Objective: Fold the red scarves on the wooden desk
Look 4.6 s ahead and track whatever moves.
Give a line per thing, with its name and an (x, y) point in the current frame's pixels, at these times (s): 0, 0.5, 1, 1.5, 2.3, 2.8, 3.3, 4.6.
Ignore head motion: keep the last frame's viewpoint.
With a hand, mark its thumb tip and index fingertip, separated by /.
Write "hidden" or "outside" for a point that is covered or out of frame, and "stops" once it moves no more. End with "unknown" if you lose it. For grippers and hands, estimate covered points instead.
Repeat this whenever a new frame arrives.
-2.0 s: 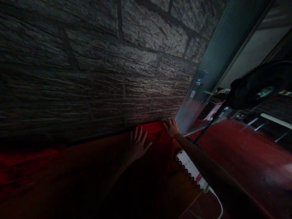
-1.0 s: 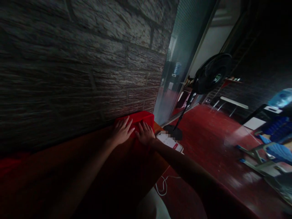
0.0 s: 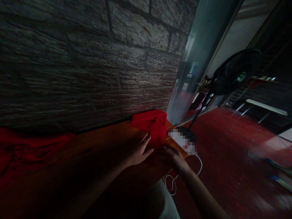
left hand: (153, 149)/(152, 137) (151, 143)/(150, 148) (144, 138)/(142, 134) (150, 145)/(147, 135) (139, 132)/(138, 131) (151, 132)/(153, 135) (146, 134)/(145, 137) (151, 133)/(150, 137)
right hand: (165, 148)/(163, 146) (160, 152)/(158, 157) (162, 145)/(159, 144) (158, 150)/(156, 147) (162, 147)/(161, 149) (161, 142)/(161, 142) (163, 138)/(166, 143) (161, 137)/(165, 139)

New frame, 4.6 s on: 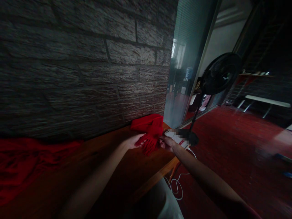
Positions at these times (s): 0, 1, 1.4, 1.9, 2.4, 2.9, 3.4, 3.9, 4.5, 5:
left hand: (148, 133)/(147, 138) (152, 132)/(153, 135) (153, 135)/(154, 136) (152, 136)/(152, 138) (148, 149)/(145, 146) (146, 142)/(147, 135) (147, 153)/(150, 140) (150, 163)/(152, 143) (151, 138)/(149, 142) (152, 141)/(153, 143)
right hand: (157, 137)/(160, 138) (155, 141)/(155, 141) (159, 136)/(160, 136) (154, 137)/(154, 140) (153, 145)/(153, 151) (157, 156)/(157, 162) (153, 153)/(151, 156) (159, 141)/(157, 141) (160, 139)/(158, 139) (163, 138)/(160, 137)

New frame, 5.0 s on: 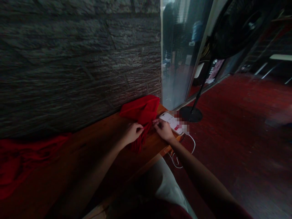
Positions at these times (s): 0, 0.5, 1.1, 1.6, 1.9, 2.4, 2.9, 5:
red fringed scarf: (144, 115) (143, 114) (142, 115) (138, 114) stops
red fringed scarf: (25, 157) (25, 157) (25, 157) (25, 157) (25, 157) (25, 157) (5, 172) hidden
left hand: (143, 128)/(144, 130) (142, 125)/(143, 127) (143, 137)/(144, 126) (147, 152)/(148, 136) (143, 164)/(145, 144) (110, 154)/(109, 136) outside unknown
right hand: (155, 124)/(153, 123) (151, 128)/(149, 126) (149, 129)/(147, 127) (140, 123)/(141, 112) (143, 125)/(142, 117) (146, 126)/(141, 126) (112, 126)/(116, 122) (59, 166)/(49, 135)

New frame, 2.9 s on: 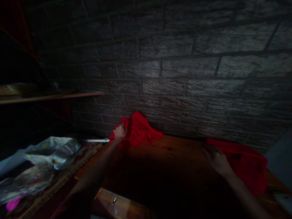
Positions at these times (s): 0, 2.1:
red fringed scarf: (136, 130) (155, 87)
left hand: (127, 126)/(125, 123) (144, 73)/(145, 71)
right hand: (204, 150)/(203, 147) (169, 151)/(172, 129)

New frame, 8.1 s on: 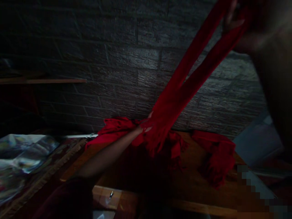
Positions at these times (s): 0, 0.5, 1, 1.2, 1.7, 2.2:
red fringed scarf: (176, 100) (169, 91) (175, 116) (157, 137) (157, 137) (134, 124)
right hand: (256, 15)/(241, 2) (158, 97)/(161, 91) (180, 105)/(181, 95) (164, 145)/(157, 141) (139, 126)/(146, 111) (135, 110)/(136, 112)

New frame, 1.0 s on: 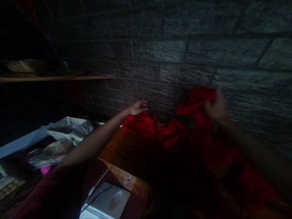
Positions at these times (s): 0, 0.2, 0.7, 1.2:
red fringed scarf: (198, 116) (175, 136) (175, 136) (153, 119)
left hand: (147, 109)/(149, 103) (143, 122)/(146, 113) (157, 91)/(155, 96) (142, 110)/(139, 93)
right hand: (206, 103)/(208, 92) (181, 145)/(173, 139) (157, 121)/(164, 108) (154, 105)/(155, 107)

